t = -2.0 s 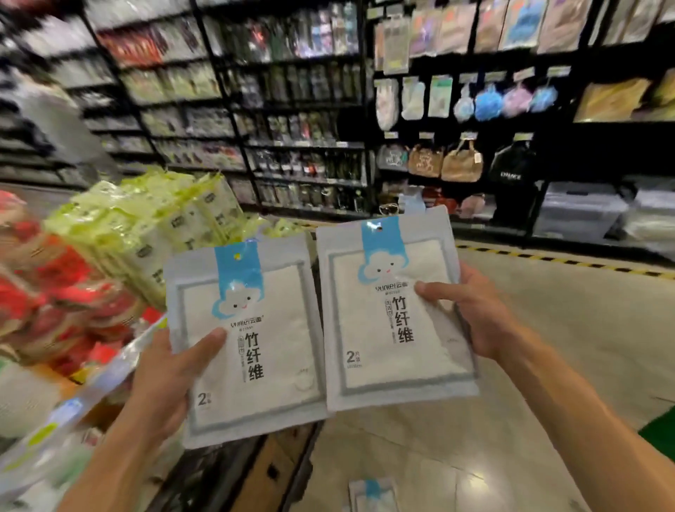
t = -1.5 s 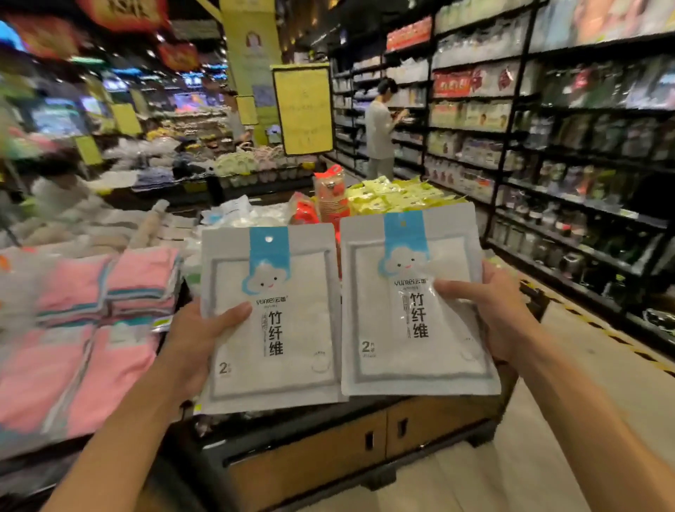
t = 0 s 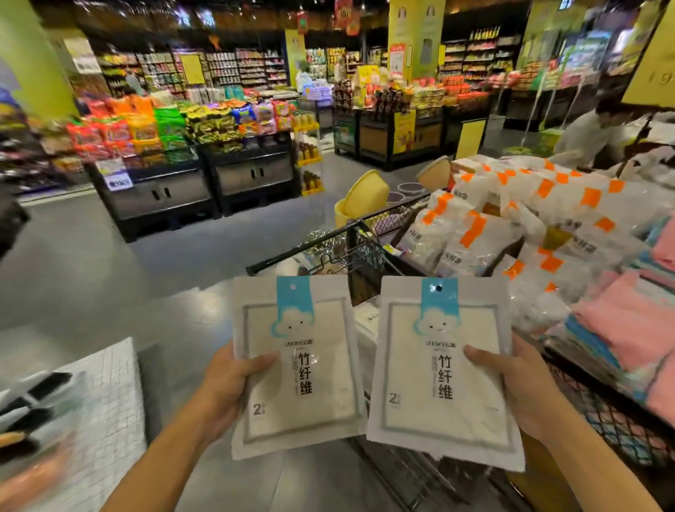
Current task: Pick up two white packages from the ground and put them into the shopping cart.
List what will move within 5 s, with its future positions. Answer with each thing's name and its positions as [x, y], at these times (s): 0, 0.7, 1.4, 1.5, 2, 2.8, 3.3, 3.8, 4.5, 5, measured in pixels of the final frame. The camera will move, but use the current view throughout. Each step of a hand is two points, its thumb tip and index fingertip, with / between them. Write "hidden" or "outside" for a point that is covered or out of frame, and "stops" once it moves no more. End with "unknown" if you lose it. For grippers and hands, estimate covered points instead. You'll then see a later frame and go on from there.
white cloth package with blue label: [297, 364] [351, 284] [372, 300] [373, 302] [374, 307] [371, 280] hidden hidden hidden hidden
white cloth package with blue label: [443, 369] [426, 309] [417, 334] [417, 338] [414, 342] [418, 336] [418, 336] hidden hidden hidden
left hand: [277, 360]/[275, 338] [340, 282]/[342, 276] [367, 297]/[369, 293] [368, 299]/[368, 294] [368, 306]/[373, 294] [413, 271]/[419, 261] [551, 381]/[578, 364] outside unknown
right hand: [465, 354]/[466, 330] [444, 304]/[448, 296] [428, 332]/[439, 330] [428, 335]/[440, 335] [427, 340]/[453, 341] [451, 302]/[487, 310] [602, 481]/outside unknown

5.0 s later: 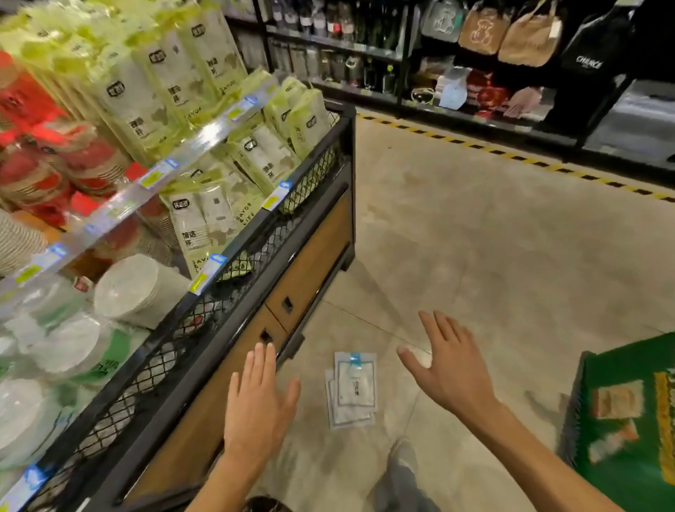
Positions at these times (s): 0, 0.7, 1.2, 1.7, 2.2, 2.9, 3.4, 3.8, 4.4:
white cloth package with blue label: [355, 381] [355, 381] [355, 381] [363, 375] [378, 371] [358, 263] [84, 202] outside hidden
white cloth package with blue label: [345, 410] [345, 410] [345, 410] [344, 401] [328, 378] [249, 294] outside hidden hidden
left hand: [298, 377]/[267, 339] [333, 385]/[316, 371] [343, 407]/[321, 392] [343, 415]/[329, 402] [323, 391]/[316, 377] [247, 321]/[228, 296] outside unknown
right hand: [403, 342]/[424, 308] [366, 361]/[384, 345] [356, 382]/[379, 364] [370, 378]/[378, 373] [388, 365]/[391, 358] [368, 241]/[373, 230] [77, 148]/[69, 112] outside unknown

